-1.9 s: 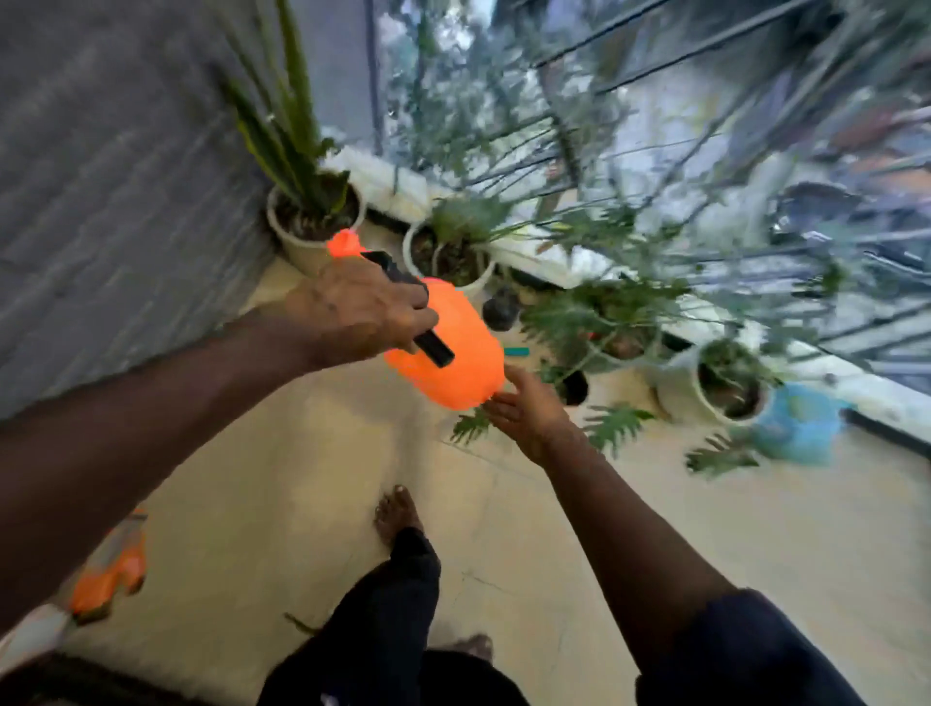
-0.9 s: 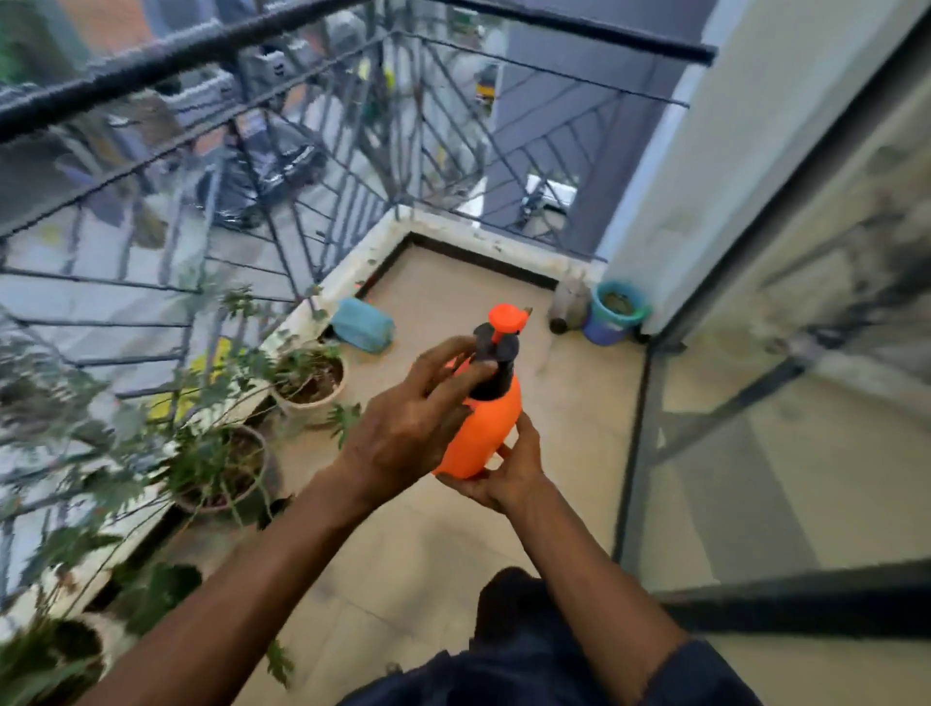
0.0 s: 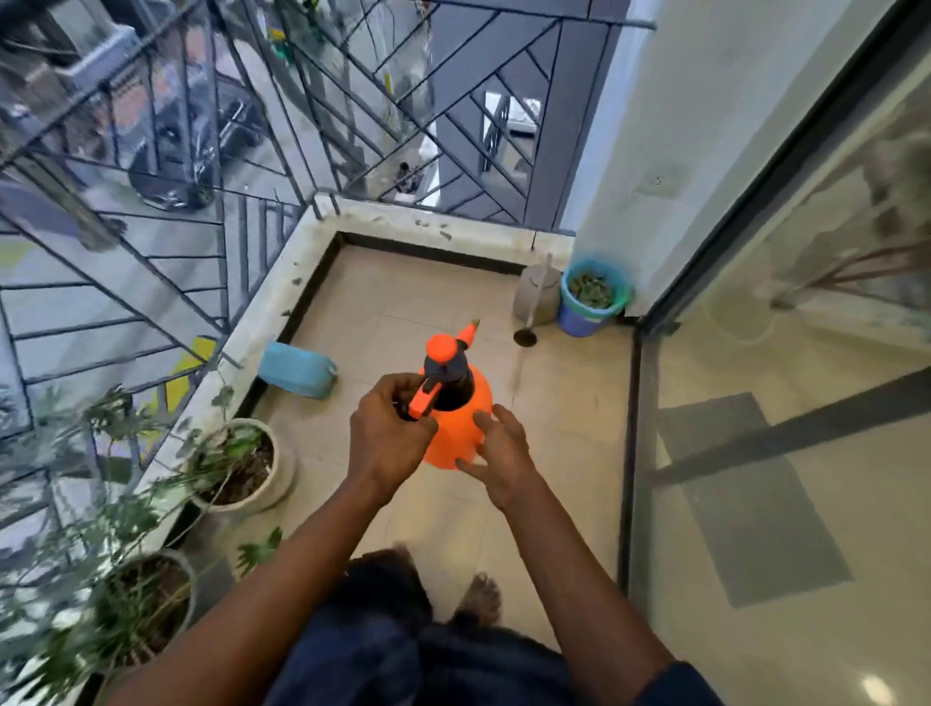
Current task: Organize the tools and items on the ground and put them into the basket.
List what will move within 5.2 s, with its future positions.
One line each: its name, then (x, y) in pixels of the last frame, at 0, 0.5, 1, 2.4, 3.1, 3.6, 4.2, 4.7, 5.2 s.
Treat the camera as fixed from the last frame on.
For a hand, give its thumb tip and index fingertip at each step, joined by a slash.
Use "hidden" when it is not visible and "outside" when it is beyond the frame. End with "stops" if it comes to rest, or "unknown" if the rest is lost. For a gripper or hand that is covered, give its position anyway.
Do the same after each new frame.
orange pump spray bottle: (454, 403) (469, 292) (475, 242) (503, 276) stops
light blue plastic basket: (298, 370) (298, 370) (298, 370) (298, 370) (298, 370) (298, 370) (298, 370) (292, 342) (344, 266)
left hand: (428, 430)/(429, 385) (448, 274)/(447, 248) (460, 224)/(455, 202) (508, 263)/(499, 261) (458, 257)/(448, 256) (361, 293)/(342, 299) (306, 336)/(271, 367) (302, 321)/(272, 348) (342, 273)/(329, 275)
right hand: (475, 417)/(485, 408) (490, 259)/(496, 238) (492, 181)/(488, 187) (509, 238)/(509, 241) (473, 233)/(473, 223) (389, 281)/(391, 285) (320, 333)/(325, 339) (318, 318)/(330, 318) (366, 247)/(359, 249)

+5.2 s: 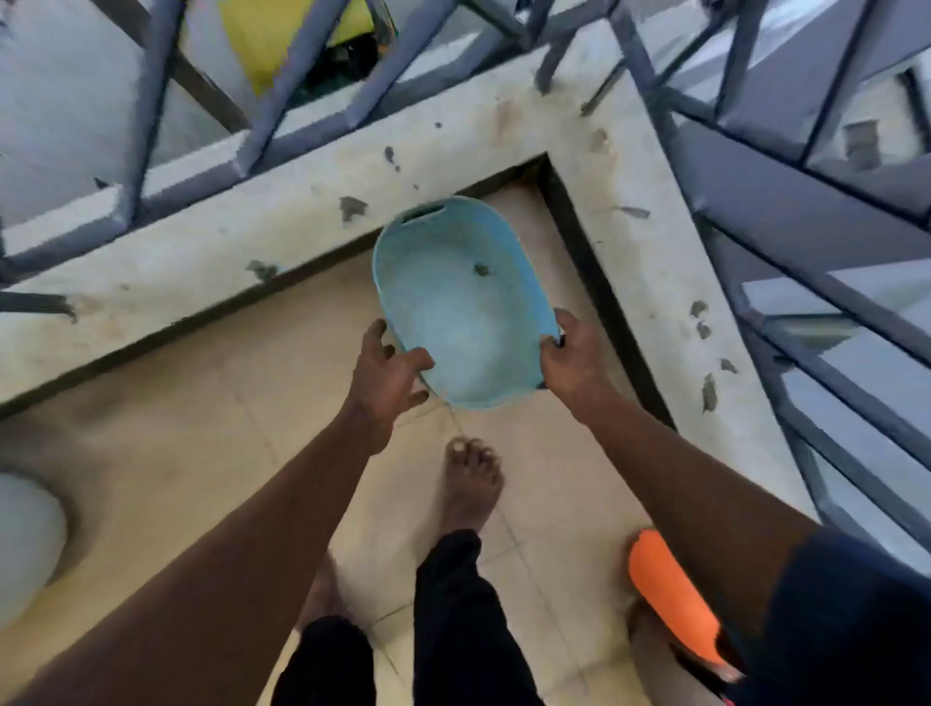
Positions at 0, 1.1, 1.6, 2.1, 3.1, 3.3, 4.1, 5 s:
light blue plastic basket: (464, 301) (539, 259) stops
left hand: (426, 367)/(402, 320) (441, 349)/(390, 195) unknown
right hand: (545, 343)/(526, 321) (641, 383)/(633, 307) unknown

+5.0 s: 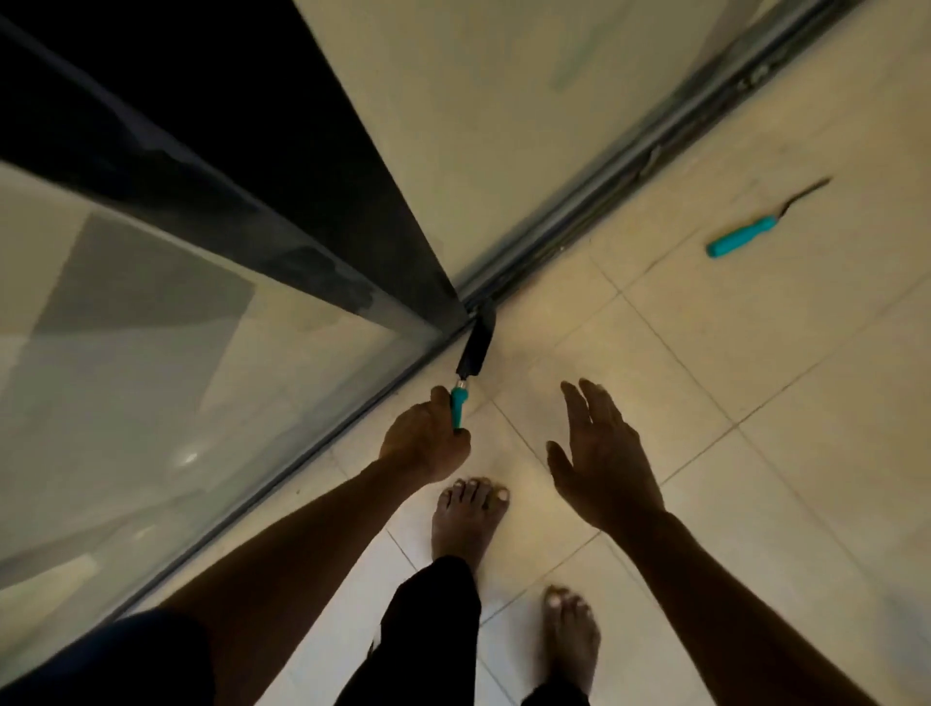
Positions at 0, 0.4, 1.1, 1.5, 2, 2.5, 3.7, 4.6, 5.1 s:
teal-handled trowel: (465, 371) (387, 498) outside outside outside outside outside stops
left hand: (461, 429)/(444, 404) (389, 609)/(357, 560) outside outside outside outside outside unknown
right hand: (549, 441)/(572, 378) (462, 594)/(451, 475) outside outside outside outside outside unknown

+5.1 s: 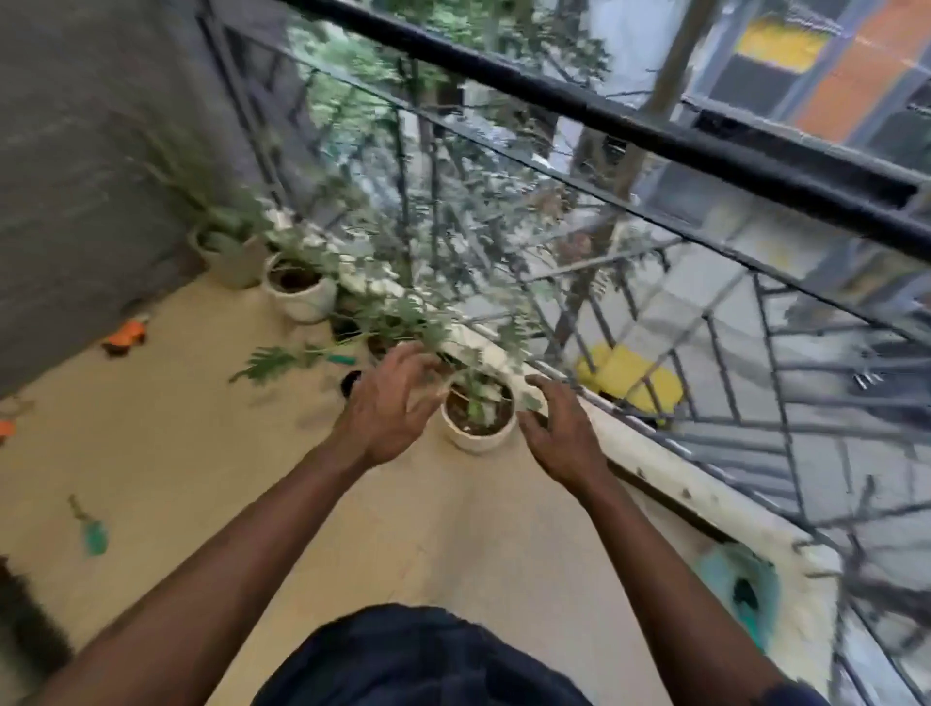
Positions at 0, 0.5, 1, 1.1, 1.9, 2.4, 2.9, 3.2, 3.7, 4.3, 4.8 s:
teal-handled weeder: (89, 527) (89, 527) (89, 527) (89, 527) (89, 527) (82, 525) (135, 429) (203, 373) (233, 358) (88, 235) (10, 117)
teal-handled three-prong hand rake: (339, 358) (339, 358) (339, 358) (339, 358) (339, 358) (339, 358) (339, 358) (339, 358) (325, 362) (140, 253) (95, 167)
left hand: (444, 391)/(438, 365) (145, 380)/(153, 390) (9, 359)/(1, 366) outside outside (96, 528)/(79, 547) (149, 435)/(141, 441) (209, 379)/(203, 385) (237, 367)/(230, 368) (96, 244)/(87, 244) outside
right hand: (522, 415)/(530, 388) (271, 374)/(270, 350) (116, 325)/(125, 302) (87, 329)/(100, 308) (12, 430)/(16, 421) (127, 458)/(123, 459) (177, 381)/(178, 374) (267, 349)/(275, 342) (318, 359)/(320, 356) (122, 247)/(133, 245) (39, 147)/(71, 153)

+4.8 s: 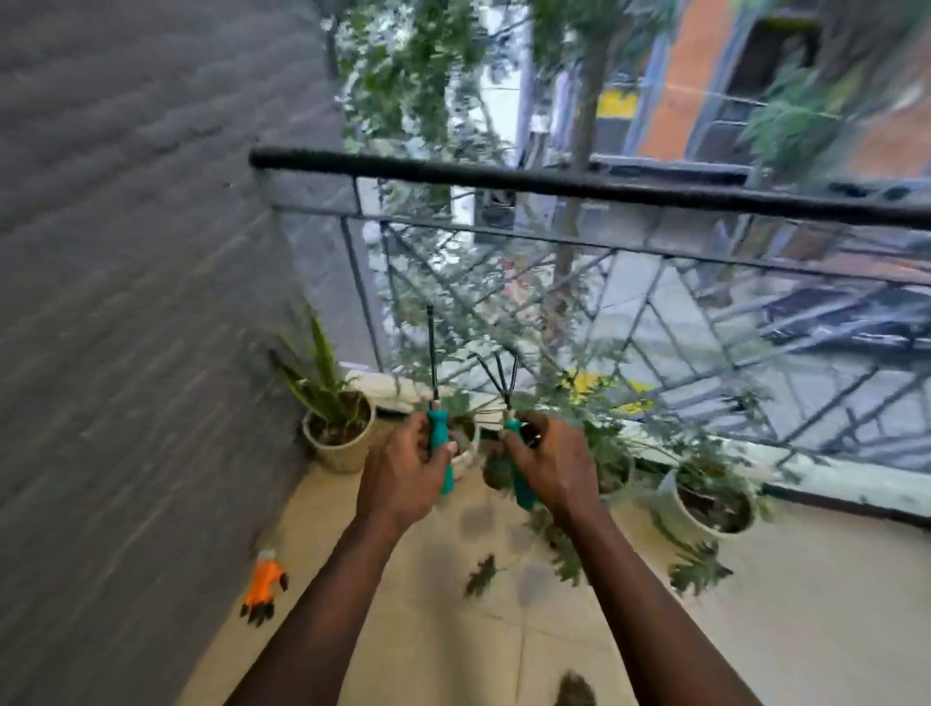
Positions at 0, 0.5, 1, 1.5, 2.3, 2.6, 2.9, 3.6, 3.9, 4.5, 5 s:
teal-handled weeder: (436, 403) (818, 479) outside outside outside outside outside outside outside outside hidden
teal-handled three-prong hand rake: (512, 422) (919, 572) outside outside outside outside outside outside outside outside hidden
left hand: (454, 442)/(441, 426) (805, 526)/(791, 499) outside outside outside outside outside outside outside outside outside
right hand: (504, 428)/(513, 419) (905, 571)/(914, 561) outside outside outside outside outside outside outside outside outside

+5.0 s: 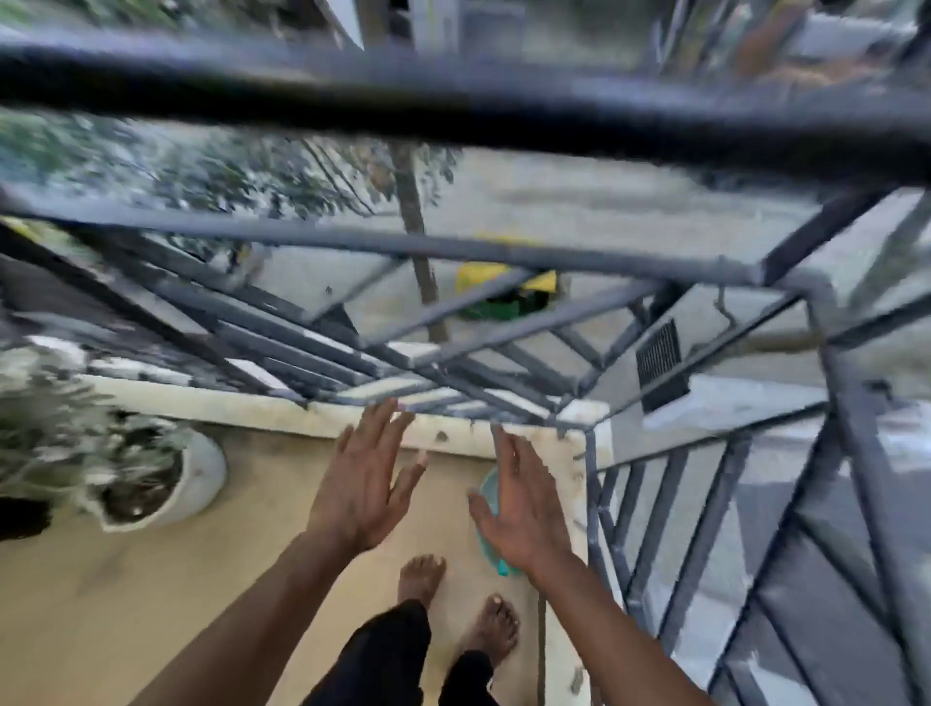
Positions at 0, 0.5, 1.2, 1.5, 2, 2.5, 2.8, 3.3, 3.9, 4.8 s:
left hand: (422, 450)/(409, 415) outside unknown
right hand: (471, 485)/(501, 422) outside/(21, 514) outside outside outside outside outside outside outside outside

